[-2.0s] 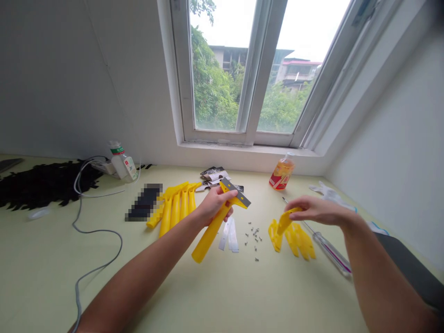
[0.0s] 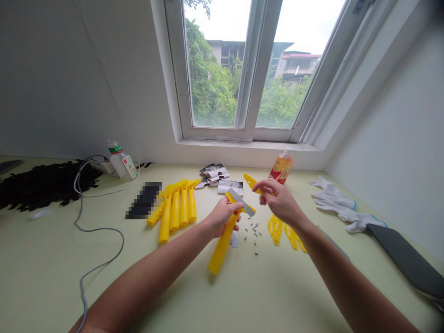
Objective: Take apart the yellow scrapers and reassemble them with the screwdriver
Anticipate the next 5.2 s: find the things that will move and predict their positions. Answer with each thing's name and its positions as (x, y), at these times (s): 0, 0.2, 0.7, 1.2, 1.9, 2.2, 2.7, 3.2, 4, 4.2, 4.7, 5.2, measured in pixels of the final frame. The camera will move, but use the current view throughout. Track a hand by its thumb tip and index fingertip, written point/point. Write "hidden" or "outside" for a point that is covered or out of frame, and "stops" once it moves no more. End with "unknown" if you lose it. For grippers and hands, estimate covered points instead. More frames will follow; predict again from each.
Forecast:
yellow scraper with metal blade: (226, 232) (226, 233) (226, 233) (226, 235) (228, 237) (228, 237) (228, 232) (226, 229) (206, 200) (204, 201) (210, 206) (217, 227)
yellow plastic cover plate: (253, 184) (251, 185) (253, 184) (248, 185) (240, 202) (241, 203) (242, 202) (243, 202) (218, 173) (217, 173) (225, 180) (240, 199)
left hand: (247, 204)/(240, 202) (248, 203)/(241, 203) (248, 200)/(241, 203) (248, 205)/(242, 206) (239, 208)/(241, 206) (245, 201)/(242, 204) (252, 201)/(244, 202) (250, 202)/(244, 203) (224, 173)/(219, 175) (223, 172)/(218, 174) (229, 180)/(226, 181) (251, 202)/(244, 205)
right hand: (260, 189)/(254, 192) (257, 190)/(249, 192) (254, 190)/(249, 190) (255, 192)/(249, 192) (248, 205)/(243, 203) (246, 206)/(243, 207) (247, 200)/(246, 202) (248, 199)/(247, 204) (218, 230)/(216, 233) (217, 231)/(218, 235) (240, 196)/(239, 200) (246, 196)/(244, 198)

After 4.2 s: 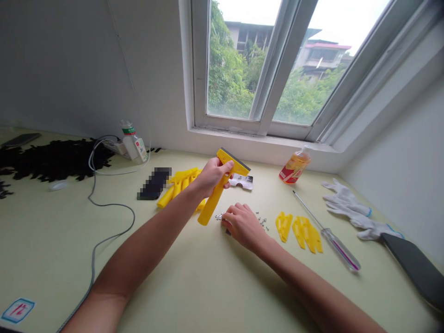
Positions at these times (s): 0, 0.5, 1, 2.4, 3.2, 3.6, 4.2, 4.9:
yellow scraper with metal blade: (217, 190) (223, 196) (230, 217) (254, 206) (271, 201) (272, 201) (269, 200) (258, 191)
yellow plastic cover plate: (233, 163) (241, 172) (255, 192) (259, 206) (276, 201) (276, 201) (273, 200) (264, 191)
left hand: (240, 162)/(234, 165) (246, 172)/(241, 173) (267, 196)/(258, 198) (263, 205)/(258, 205) (260, 205)/(271, 203) (258, 205)/(273, 203) (257, 204)/(271, 201) (246, 195)/(267, 186)
right hand: (225, 220)/(226, 224) (254, 190)/(252, 193) (263, 189)/(260, 192) (256, 193)/(257, 178) (271, 186)/(273, 171) (273, 186)/(273, 171) (272, 185)/(272, 171) (276, 179)/(268, 178)

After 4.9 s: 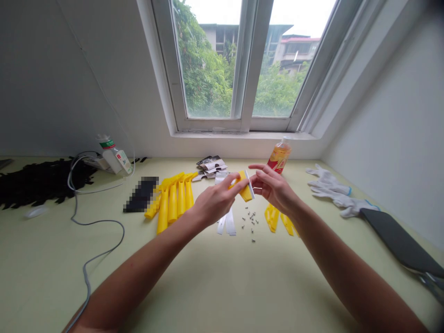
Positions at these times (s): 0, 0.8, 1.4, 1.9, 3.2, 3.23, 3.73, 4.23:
yellow scraper with metal blade: (240, 188) (214, 198) (221, 206) (221, 209) (223, 217) (223, 217) (212, 199) (212, 197)
yellow plastic cover plate: (245, 187) (228, 170) (237, 178) (238, 180) (238, 180) (239, 180) (217, 167) (217, 166)
screwdriver with clear and purple handle: (312, 218) (312, 218) (312, 218) (312, 218) (312, 218) (312, 218) (312, 218) (302, 179)
left hand: (229, 193)/(247, 181) (234, 184)/(231, 178) (244, 194)/(242, 188) (248, 197)/(245, 189) (248, 196)/(245, 189) (248, 196)/(245, 189) (226, 177)/(218, 173) (228, 178)/(220, 173)
right hand: (254, 174)/(248, 173) (251, 189)/(251, 191) (250, 183)/(252, 182) (248, 185)/(248, 170) (248, 181)/(253, 171) (248, 181)/(251, 173) (291, 205)/(299, 201) (294, 176)/(289, 178)

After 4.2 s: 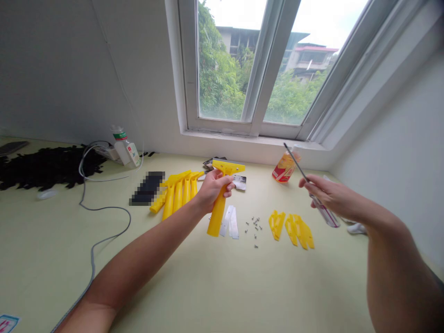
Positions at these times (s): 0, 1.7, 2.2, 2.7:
yellow scraper with metal blade: (220, 198) hidden (215, 187) (213, 185)
yellow plastic cover plate: (228, 167) hidden (224, 166) (219, 162)
screwdriver with clear and purple handle: (312, 190) (277, 195) (275, 186) (284, 186)
right hand: (304, 185)/(298, 187) (289, 204)/(277, 199) (294, 201)/(273, 183) (301, 195)/(298, 184)

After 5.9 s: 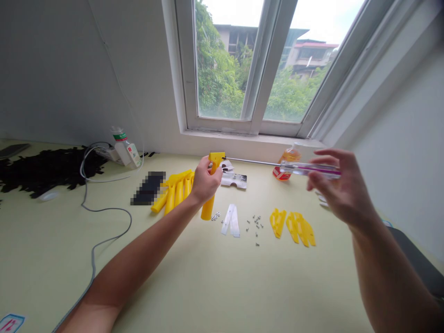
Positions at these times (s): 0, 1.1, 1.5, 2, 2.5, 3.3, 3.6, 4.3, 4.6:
yellow scraper with metal blade: (212, 185) (198, 178) (210, 181) (211, 181) (217, 173) (235, 173) (237, 175) (225, 197) (226, 186)
yellow plastic cover plate: (217, 158) (204, 149) (224, 156) (228, 159) (228, 163) (241, 168) (241, 171) (238, 169) (237, 170)
screwdriver with clear and purple handle: (283, 166) (274, 185) (265, 196) stops
left hand: (224, 170)/(221, 164) (211, 160)/(209, 149) (218, 162)/(221, 151) (222, 165)/(222, 149) (222, 169)/(218, 148) (236, 177)/(234, 152) (236, 178)/(234, 165) (240, 179)/(245, 177) (242, 191)/(247, 179)
right hand: (306, 175)/(311, 158) (284, 190)/(279, 186) (278, 198)/(274, 195) (221, 210)/(219, 214) (233, 196)/(232, 198) (247, 180)/(252, 175) (246, 182)/(249, 168) stops

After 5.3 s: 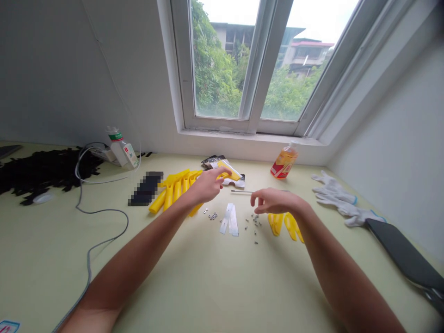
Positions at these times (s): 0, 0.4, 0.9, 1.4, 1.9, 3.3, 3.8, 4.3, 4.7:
yellow scraper with metal blade: (215, 185) (213, 188) (212, 195) (219, 198) (219, 198) (213, 188) stops
yellow plastic cover plate: (229, 171) (230, 174) (234, 174) (243, 176) (243, 176) (228, 165) stops
screwdriver with clear and purple handle: (250, 193) (250, 193) (250, 193) hidden hidden (266, 192) (279, 170) (278, 177) (278, 179)
left hand: (223, 181)/(232, 177) (227, 181)/(233, 179) (233, 179)/(236, 174) (240, 180)/(240, 175) (242, 182)/(239, 177) (225, 166)/(222, 166) (224, 164)/(219, 162) (228, 167)/(223, 165) (227, 166)/(222, 165)
right hand: (254, 209)/(254, 205) (255, 216)/(254, 216) (244, 187)/(244, 189) (246, 178)/(245, 175) (246, 178)/(246, 176) (277, 194)/(270, 192) (292, 179)/(282, 172) (287, 184)/(274, 177) (286, 184)/(272, 176)

